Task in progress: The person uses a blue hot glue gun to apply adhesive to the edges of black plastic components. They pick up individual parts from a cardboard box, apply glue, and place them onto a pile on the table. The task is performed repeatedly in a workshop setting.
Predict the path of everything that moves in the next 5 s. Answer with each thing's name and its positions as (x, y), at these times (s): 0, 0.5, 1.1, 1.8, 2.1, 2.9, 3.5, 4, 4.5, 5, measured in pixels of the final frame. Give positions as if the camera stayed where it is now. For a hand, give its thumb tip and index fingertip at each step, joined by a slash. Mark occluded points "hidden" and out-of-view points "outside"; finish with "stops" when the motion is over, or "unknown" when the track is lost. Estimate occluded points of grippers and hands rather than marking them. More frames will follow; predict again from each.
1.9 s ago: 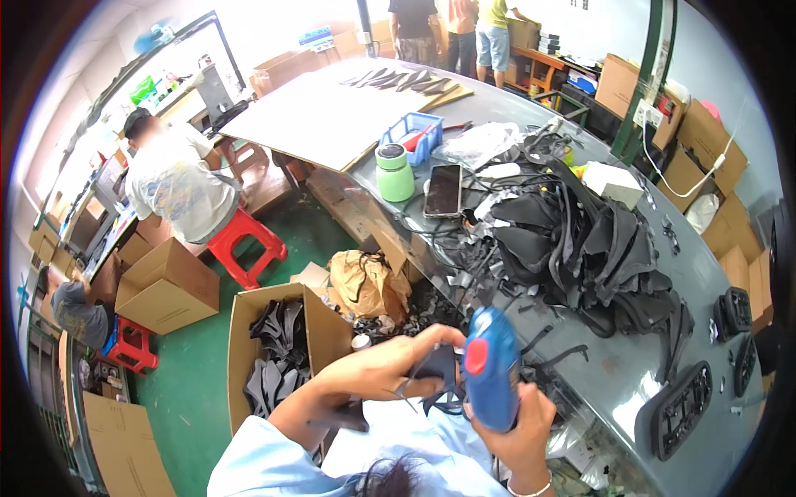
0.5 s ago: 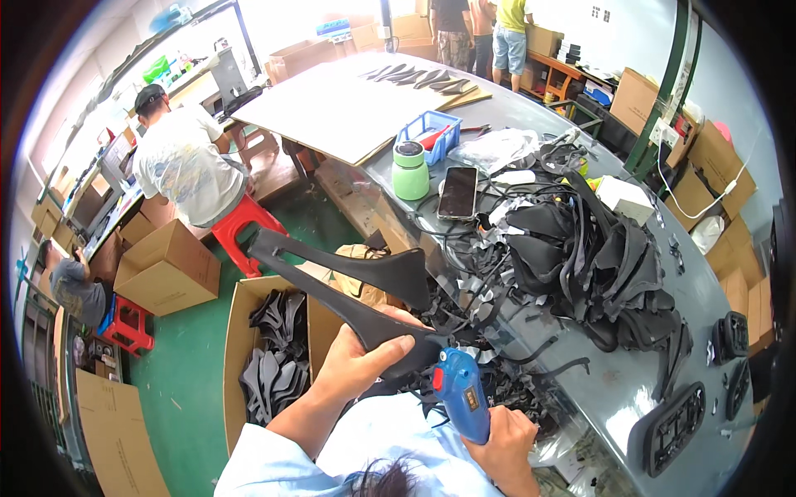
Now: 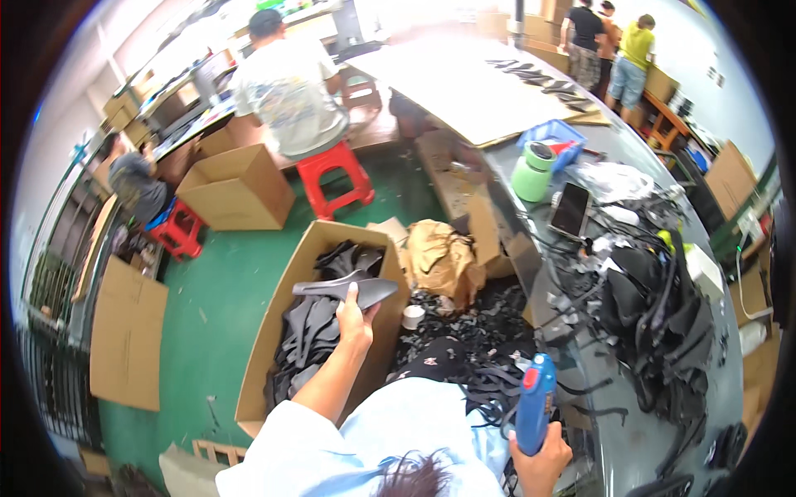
blue handheld tool with red button: (535, 404) (529, 397) (581, 429) (676, 403) (671, 389) (507, 402) (520, 390) (527, 377) (622, 346) (642, 354)
black V-shaped fabric-covered part: hidden hidden (693, 320) (661, 336) (597, 378) (505, 311) (531, 325) (530, 320) (527, 385) (511, 390)
left hand: (352, 287)/(356, 290) (465, 315)/(466, 318) (685, 340)/(683, 313) (645, 355)/(650, 345) (577, 394)/(586, 389) (429, 356)/(498, 313) (480, 376)/(516, 324) (489, 354)/(519, 317) (504, 376)/(527, 361) (527, 413)/(539, 395)
right hand: (514, 438)/(540, 434) (508, 430)/(539, 432) (555, 444)/(571, 450) (641, 403)/(645, 404) (640, 403)/(643, 402) (467, 438)/(512, 437) (486, 426)/(524, 425) (497, 415)/(532, 414) (563, 384)/(587, 380) (574, 391)/(593, 381)

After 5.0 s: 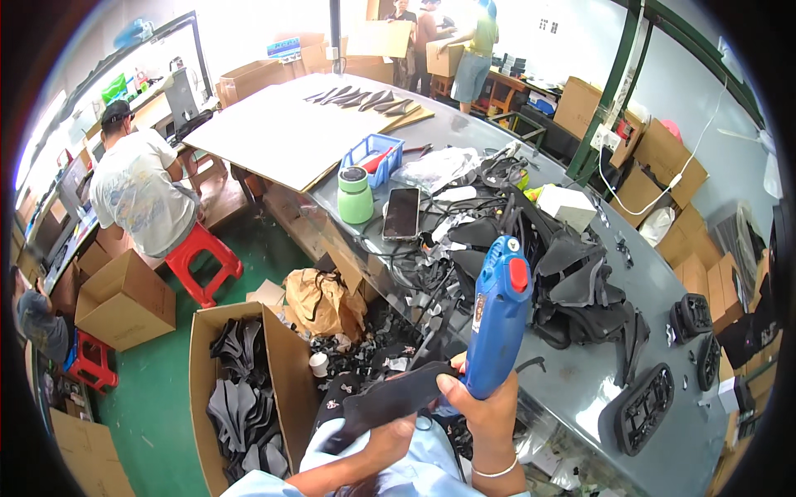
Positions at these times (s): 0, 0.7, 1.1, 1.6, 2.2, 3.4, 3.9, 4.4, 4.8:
blue handheld tool with red button: (499, 319) (480, 320) (428, 360) (392, 399) (397, 395) (398, 395) (391, 400) (394, 402) (423, 386)
black V-shaped fabric-covered part: (388, 400) (334, 390) (288, 381) (269, 392) (254, 367) (254, 359) (282, 310) (319, 355) (331, 361)
left hand: (416, 413)/(426, 392) (363, 381)/(394, 363) (302, 368)/(342, 334) (284, 389)/(303, 332) (295, 358)/(315, 326) (335, 348)/(336, 324) (335, 358)/(347, 332) (377, 367)/(377, 347) (379, 397)/(382, 373)
right hand: (441, 379)/(461, 362) (427, 372)/(451, 361) (403, 411)/(437, 396) (399, 440)/(420, 423) (407, 431)/(431, 420) (406, 438)/(428, 421) (408, 436)/(429, 420) (399, 450)/(419, 427) (408, 430)/(433, 409)

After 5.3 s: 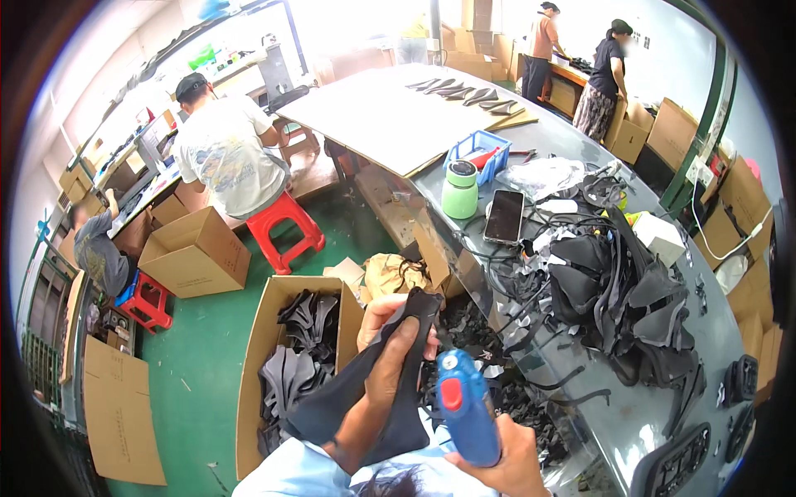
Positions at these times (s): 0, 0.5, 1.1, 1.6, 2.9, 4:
blue handheld tool with red button: (468, 408) (474, 407) (488, 409) (472, 419) (471, 402) (479, 402)
black V-shaped fabric-covered part: (373, 385) (366, 390) (343, 352) (331, 330) (393, 354) (405, 399)
left hand: (407, 324)/(405, 298) (423, 354)/(424, 319) (425, 354)/(440, 338) (421, 375)/(437, 361) (415, 333)/(402, 303) (440, 387)/(465, 350)
right hand: (457, 453)/(489, 437) (465, 448)/(500, 436) (485, 447)/(512, 436) (484, 452)/(507, 444) (460, 448)/(489, 431) (475, 436)/(505, 425)

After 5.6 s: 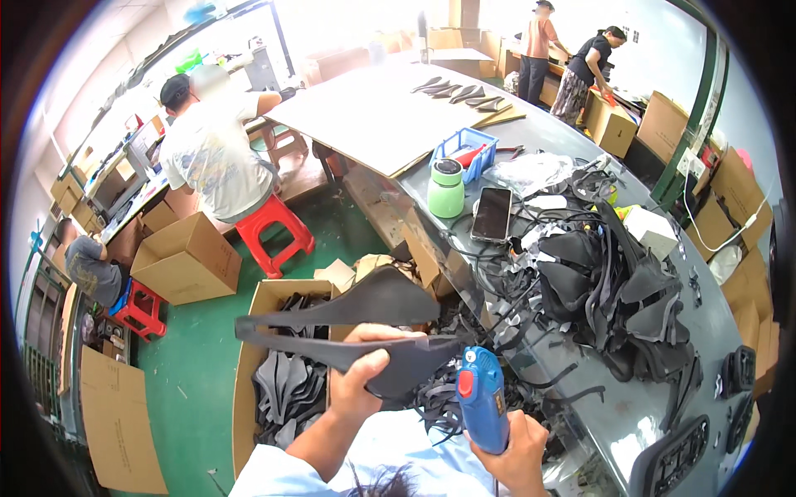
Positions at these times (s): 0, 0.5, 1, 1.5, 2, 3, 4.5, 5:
blue handheld tool with red button: (483, 400) (474, 408) (487, 397) (492, 400) (547, 415) (595, 368) (468, 404) (540, 361)
black V-shaped fabric-covered part: (361, 335) (356, 315) (357, 325) hidden hidden hidden hidden hidden
black V-shaped fabric-covered part: hidden hidden hidden hidden hidden (527, 354) (453, 338) (466, 392)
left hand: (381, 363)/(400, 340) (394, 350)/(412, 331) (350, 336)/(354, 331) (329, 375)/(336, 378) (575, 288)/(575, 298) (532, 389)/(537, 394) (427, 387)/(425, 339) (458, 392)/(460, 371)
right hand: (472, 441)/(500, 431) (478, 441)/(500, 435) (478, 436)/(501, 426) (477, 437)/(504, 425) (518, 438)/(543, 441) (548, 392)/(571, 389) (446, 446)/(485, 432) (485, 415)/(525, 402)

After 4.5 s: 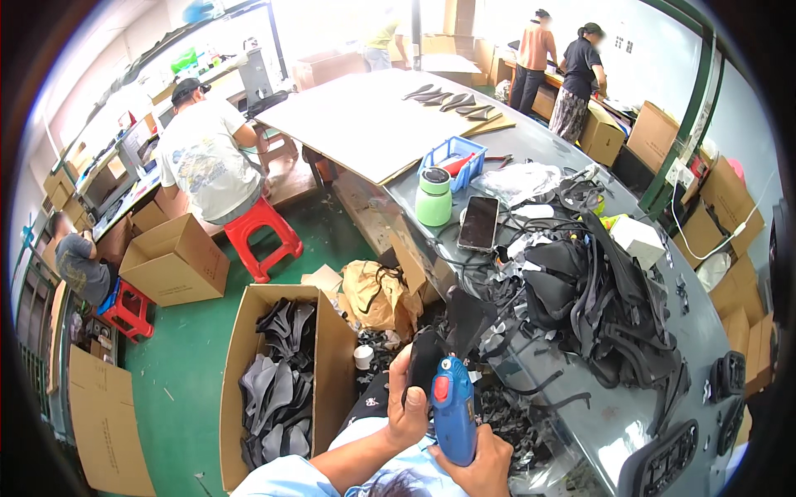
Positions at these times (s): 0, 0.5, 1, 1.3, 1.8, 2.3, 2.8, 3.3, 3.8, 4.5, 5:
blue handheld tool with red button: (454, 410) (525, 368) (580, 352) (575, 353) (561, 356) (464, 415) (465, 415) (468, 411) (463, 411) (461, 411) (459, 416)
black V-shaped fabric-covered part: (438, 345) (451, 399) (451, 413) (420, 400) (409, 411) (355, 381) (355, 394) (337, 347) (338, 356) (351, 293) (394, 331)
left hand: (413, 393)/(411, 346) (444, 399)/(445, 377) (472, 442)/(481, 426) (437, 398)/(477, 378) (448, 408)/(471, 373) (377, 376)/(403, 327) (397, 391)/(420, 343) (410, 349)/(418, 327) (411, 350)/(418, 324) (427, 364)/(438, 340) (448, 375)/(458, 353)
right hand: (433, 451)/(471, 437) (470, 421)/(510, 408) (514, 402)/(531, 392) (516, 395)/(528, 390) (500, 387)/(528, 386) (447, 452)/(483, 444) (448, 455)/(483, 446) (460, 446)/(490, 439) (455, 448)/(485, 440) (458, 446)/(489, 440) (444, 460)/(481, 446)

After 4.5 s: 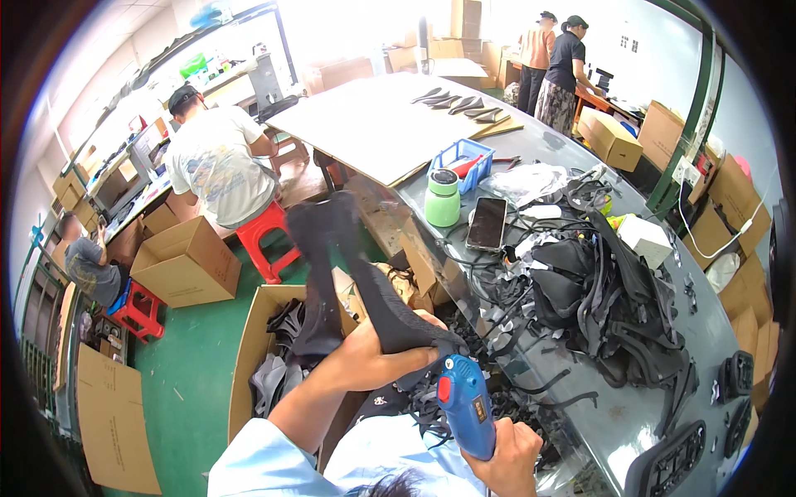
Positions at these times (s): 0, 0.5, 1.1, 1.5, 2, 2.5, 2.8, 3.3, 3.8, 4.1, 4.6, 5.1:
blue handheld tool with red button: (468, 406) (464, 411) (479, 408) (507, 386) (476, 408) (470, 412) (473, 415) (476, 419) (464, 421) (453, 420) (463, 406) (460, 407)
black V-shaped fabric-covered part: (361, 288) (402, 326) (410, 354) (423, 348) (369, 388) (363, 393) (353, 393) (331, 343) (331, 333) (345, 341) (385, 345) (391, 368)
left hand: (434, 357)/(444, 334) (455, 370)/(464, 348) (450, 390)/(453, 374) (458, 420)/(468, 395) (410, 346)/(416, 317) (422, 362)/(430, 331) (429, 370)/(443, 343) (415, 368)/(431, 354) (425, 378)/(442, 365) (434, 383)/(454, 368) (394, 318)/(394, 287) (412, 350)/(402, 324)
right hand: (464, 441)/(494, 435) (450, 455)/(486, 441) (455, 460)/(491, 439) (462, 434)/(498, 418) (458, 451)/(494, 442) (468, 449)/(495, 443) (470, 452)/(496, 444) (474, 458)/(502, 445) (467, 456)/(498, 452) (458, 457)/(488, 451) (462, 446)/(488, 434) (448, 451)/(481, 438)

